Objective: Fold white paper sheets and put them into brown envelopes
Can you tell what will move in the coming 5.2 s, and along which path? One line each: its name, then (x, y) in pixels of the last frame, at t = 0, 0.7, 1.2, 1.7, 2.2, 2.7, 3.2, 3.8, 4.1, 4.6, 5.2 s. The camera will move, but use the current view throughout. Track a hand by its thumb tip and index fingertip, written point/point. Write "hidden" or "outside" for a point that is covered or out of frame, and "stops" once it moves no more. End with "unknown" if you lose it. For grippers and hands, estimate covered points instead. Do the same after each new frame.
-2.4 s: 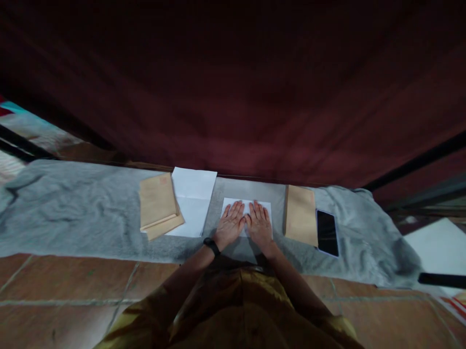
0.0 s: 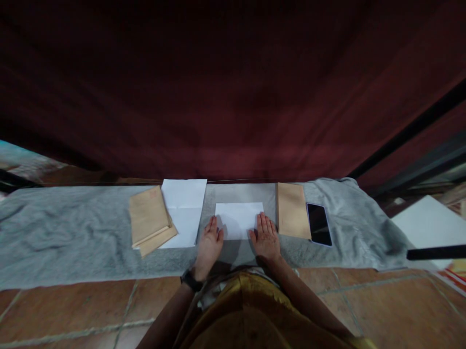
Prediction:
folded white paper sheet: (240, 221) (231, 210) (240, 202) (238, 219) stops
left hand: (221, 229)/(219, 218) (216, 219)/(211, 220) (210, 214)/(209, 210) (226, 223)/(224, 223) (235, 228)/(234, 215) (233, 229)/(225, 216) (256, 218)/(253, 206) (235, 210)/(231, 198) (235, 210)/(231, 198) (239, 214)/(233, 200) (233, 215)/(228, 203)
right hand: (252, 231)/(258, 216) (250, 232)/(254, 214) (251, 210)/(245, 209) (253, 214)/(255, 202) (241, 234)/(240, 221) (250, 232)/(254, 218) (253, 233)/(253, 219) (248, 221)/(248, 208) (242, 212)/(242, 200) (250, 211)/(254, 199) (247, 232)/(250, 217)

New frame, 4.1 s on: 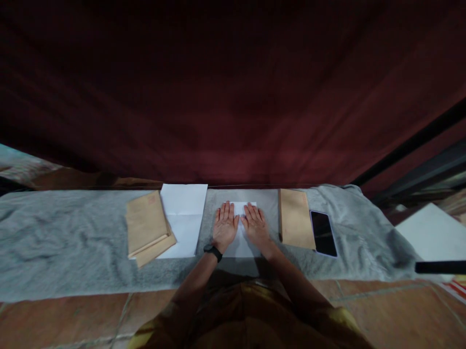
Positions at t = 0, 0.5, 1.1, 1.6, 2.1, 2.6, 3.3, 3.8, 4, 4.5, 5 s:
folded white paper sheet: (240, 229) (242, 229) (240, 229) (239, 228) (241, 228) (237, 203) (250, 226) (244, 230) (244, 226) (243, 225) (244, 222)
left hand: (236, 217)/(232, 205) (241, 221)/(234, 206) (235, 223)/(229, 210) (242, 244)/(244, 229) (242, 246)/(243, 230) (220, 237)/(211, 222) (228, 243)/(233, 239) (226, 255)/(233, 248) (229, 248)/(232, 246) (226, 235)/(228, 237) (228, 224)/(225, 216)
right hand: (244, 219)/(244, 207) (252, 219)/(256, 206) (249, 241)/(253, 225) (251, 242)/(253, 226) (256, 215)/(254, 210) (259, 202)/(256, 202) (265, 240)/(263, 243) (265, 251)/(255, 244) (262, 244)/(258, 242) (261, 232)/(260, 233) (260, 224)/(263, 223)

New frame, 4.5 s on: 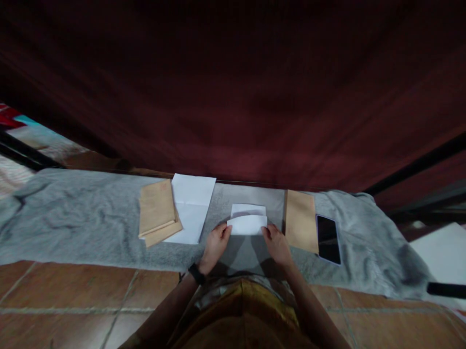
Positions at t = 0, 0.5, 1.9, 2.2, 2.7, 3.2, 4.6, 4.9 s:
left hand: (230, 227)/(232, 230) (233, 218)/(230, 210) (248, 226)/(245, 211) (247, 226)/(246, 211) (246, 222)/(245, 209) (252, 230)/(255, 217) (242, 213)/(242, 201) (252, 221)/(253, 208)
right hand: (264, 229)/(263, 230) (264, 221)/(267, 221) (259, 225)/(260, 213) (253, 226)/(255, 213) (255, 232)/(259, 217) (256, 245)/(253, 230) (257, 247)/(260, 230) (257, 247)/(260, 230)

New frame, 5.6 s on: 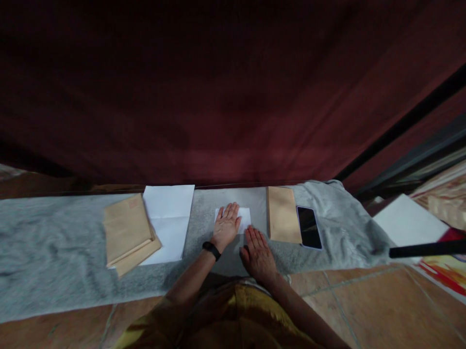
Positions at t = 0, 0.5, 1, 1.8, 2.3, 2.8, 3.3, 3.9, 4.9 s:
folded white paper sheet: (233, 221) (232, 222) (232, 233) stops
left hand: (238, 219)/(239, 208) (226, 215)/(225, 212) (225, 218)/(223, 221) (213, 228)/(213, 213) (239, 244)/(234, 225) (223, 242)/(219, 224) (223, 240)/(220, 225) (233, 234)/(225, 218) (226, 237)/(216, 221)
right hand: (244, 250)/(246, 232) (245, 250)/(246, 232) (245, 246)/(241, 229) (238, 244)/(234, 233) (241, 248)/(238, 231) (241, 243)/(243, 225) (233, 234)/(235, 219) (238, 233)/(240, 218) (231, 247)/(228, 232)

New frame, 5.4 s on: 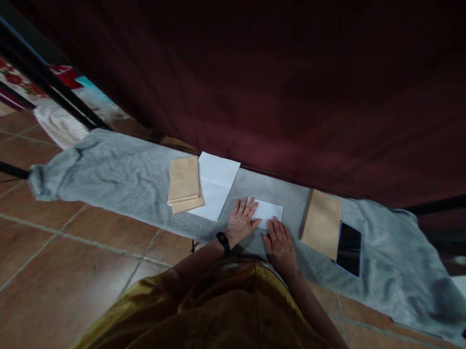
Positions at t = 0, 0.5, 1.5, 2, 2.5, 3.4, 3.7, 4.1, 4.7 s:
left hand: (259, 221)/(258, 205) (262, 230)/(265, 216) (265, 236)/(267, 218) (270, 226)/(269, 209) (264, 222)/(265, 206) (259, 216)/(257, 200) (253, 214)/(251, 198) (253, 213)/(251, 198) (246, 212)/(247, 198)
right hand: (266, 238)/(269, 222) (270, 242)/(269, 226) (270, 241)/(270, 225) (269, 240)/(270, 225) (268, 233)/(269, 220) (269, 222)/(278, 209) (269, 222)/(280, 209) (260, 222)/(265, 210) (272, 227)/(280, 213)

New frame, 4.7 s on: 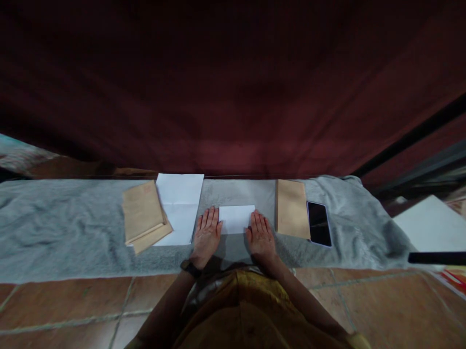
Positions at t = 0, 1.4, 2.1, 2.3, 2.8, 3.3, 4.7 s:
folded white paper sheet: (237, 219) (237, 219) (236, 222) (239, 209) (236, 221) stops
left hand: (219, 224)/(217, 209) (228, 215)/(232, 205) (228, 214)/(228, 213) (228, 206)/(229, 206) (224, 234)/(232, 230) (232, 227)/(237, 212) (224, 223)/(219, 210)
right hand: (248, 230)/(252, 214) (249, 230)/(252, 215) (250, 231)/(252, 215) (253, 229)/(257, 213) (258, 229)/(258, 214) (236, 227)/(235, 213) (238, 229)/(241, 213)

